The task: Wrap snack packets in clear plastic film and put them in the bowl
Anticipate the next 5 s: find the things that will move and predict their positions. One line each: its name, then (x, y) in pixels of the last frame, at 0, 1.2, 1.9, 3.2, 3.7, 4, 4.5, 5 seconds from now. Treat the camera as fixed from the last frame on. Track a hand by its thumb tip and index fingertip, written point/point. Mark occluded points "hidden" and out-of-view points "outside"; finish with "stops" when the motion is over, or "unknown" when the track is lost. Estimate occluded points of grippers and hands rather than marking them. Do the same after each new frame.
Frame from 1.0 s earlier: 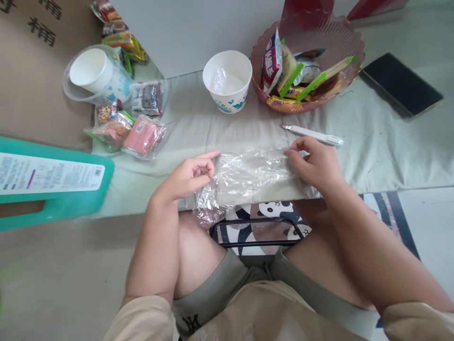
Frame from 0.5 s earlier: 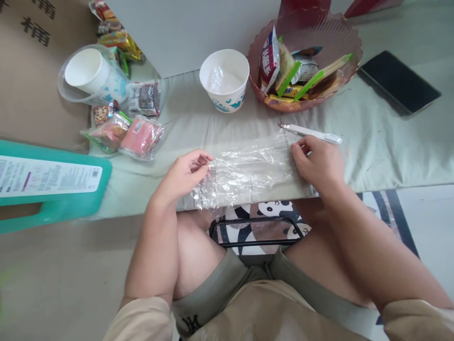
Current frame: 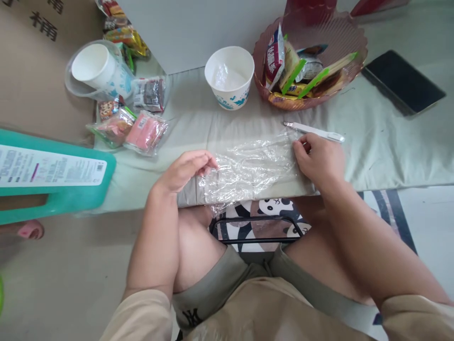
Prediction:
clear plastic film sheet: (250, 170) (250, 168) (249, 163) (235, 177) (250, 146) (247, 148) (247, 151) (247, 144)
left hand: (214, 164)/(214, 166) (217, 169)/(209, 158) (201, 168)/(206, 152) (212, 164)/(220, 163) (252, 187)/(255, 156) (238, 158)/(240, 162) (229, 158)/(227, 167) (238, 165)/(243, 160)
right hand: (295, 143)/(296, 147) (295, 144)/(295, 148) (292, 148)/(296, 143) (240, 203)/(239, 202) (271, 158)/(269, 161) (268, 160)/(267, 168) (270, 150)/(270, 137) (253, 181)/(248, 164)

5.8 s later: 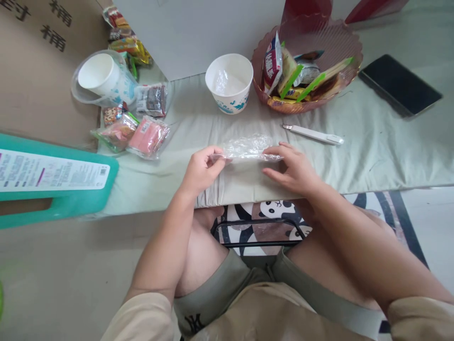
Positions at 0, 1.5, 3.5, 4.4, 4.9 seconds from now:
clear plastic film sheet: (245, 150) (245, 204) hidden hidden hidden
clear plastic film wrapper: (150, 138) (150, 138) (150, 138) (276, 119) (253, 129)
pink snack packet: (148, 136) (148, 136) (148, 136) (266, 133) (256, 137)
left hand: (225, 161)/(226, 162) (218, 161)/(223, 162) (206, 121)/(203, 132) (241, 119)/(250, 134) (265, 146)/(258, 129)
right hand: (263, 169)/(261, 160) (253, 207)/(251, 212) (190, 84)/(194, 84) (238, 134)/(256, 140) (304, 138)/(309, 122)

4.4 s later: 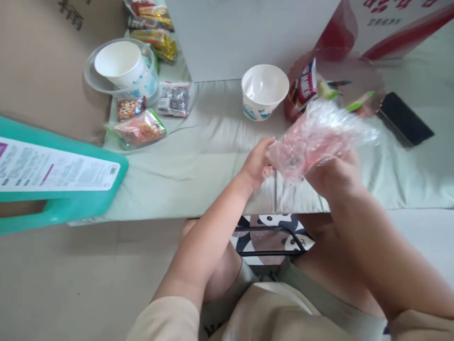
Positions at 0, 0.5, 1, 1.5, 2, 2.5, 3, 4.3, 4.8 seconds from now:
clear plastic film wrapper: (319, 137) (284, 142) (269, 137) (273, 130) (270, 145) (265, 157) (271, 162) (277, 179) (259, 170)
pink snack packet: (309, 149) (287, 150) (273, 148) (279, 144) (275, 151) (270, 157) (288, 165) (287, 164) (285, 166)
white utility knife: (330, 151) (328, 150) (329, 159) (301, 173) (322, 153) (341, 156) stops
left hand: (282, 132)/(284, 146) (304, 161)/(291, 142) (281, 147)/(271, 138) (286, 142)/(275, 141) (277, 146)/(261, 147) (262, 154)/(260, 144) (241, 152)/(240, 139) (262, 203)/(263, 207) (239, 154)/(230, 132)
right hand: (314, 152)/(308, 156) (327, 155)/(333, 140) (336, 156)/(321, 164) (302, 172)/(298, 183) (323, 157)/(317, 153) (319, 159)/(315, 144) (311, 167)/(300, 166) (317, 197)/(308, 199) (306, 172)/(298, 147)

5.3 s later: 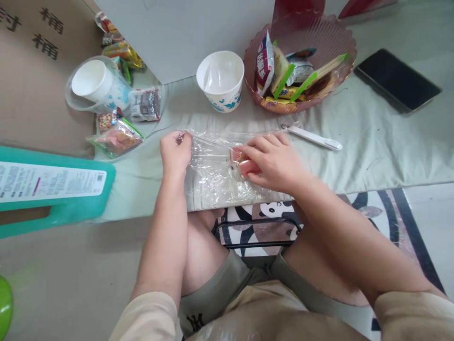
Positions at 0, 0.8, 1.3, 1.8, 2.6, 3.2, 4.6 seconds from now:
clear plastic film wrapper: (223, 169) (230, 148) (230, 152) (234, 158) (231, 160) (233, 159) (247, 157)
pink snack packet: (245, 161) (268, 156) outside (315, 42) stops
left hand: (188, 136)/(190, 142) (221, 145)/(218, 132) (222, 151)/(215, 132) (225, 154)/(216, 132) (210, 164)/(212, 164) (198, 157)/(201, 152) (211, 168)/(204, 180)
right hand: (246, 166)/(237, 150) (262, 163)/(259, 142) (324, 15)/outside (256, 173)/(252, 158) (259, 200)/(250, 193) (264, 192)/(263, 196) (296, 145)/(283, 156)

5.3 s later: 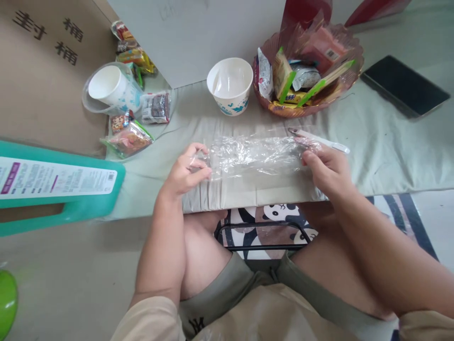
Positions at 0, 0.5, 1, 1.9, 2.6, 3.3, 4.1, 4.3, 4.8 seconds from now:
clear plastic film wrapper: (254, 154) (249, 154) (250, 148) (248, 157) (253, 164) (256, 156) (275, 151) (275, 153) (271, 147)
left hand: (212, 170)/(207, 178) (212, 174)/(208, 182) (196, 144)/(202, 162) (208, 163)/(206, 169) (214, 174)/(212, 179) (215, 160)/(219, 166) (224, 124)/(228, 151) (234, 145)/(229, 155) (217, 138)/(217, 146)
right hand: (300, 152)/(305, 167) (295, 157)/(286, 164) (315, 140)/(303, 155) (294, 156)/(296, 169) (301, 158)/(306, 178) (302, 155)/(312, 172) (337, 141)/(331, 148) (327, 143)/(327, 149) (325, 147)/(325, 140)

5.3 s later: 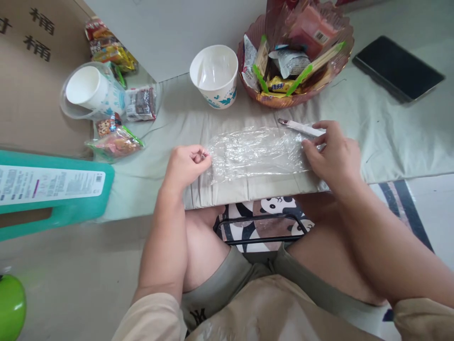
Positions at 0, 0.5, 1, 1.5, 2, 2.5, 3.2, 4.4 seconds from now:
clear plastic film wrapper: (259, 153) (258, 158) (246, 187) (241, 135) (227, 145) (233, 165) (230, 143) (229, 149)
left hand: (208, 159)/(205, 162) (216, 152)/(217, 142) (216, 191)/(198, 187) (178, 119)/(220, 130) (213, 150)/(218, 139) (206, 139)/(210, 151) (220, 149)/(218, 135) (219, 147)/(215, 131)
right hand: (303, 143)/(309, 129) (307, 140)/(308, 119) (233, 170)/(222, 155) (247, 129)/(252, 133) (243, 132)/(241, 130) (252, 147)/(252, 152) (240, 138)/(249, 139) (234, 153)/(241, 149)

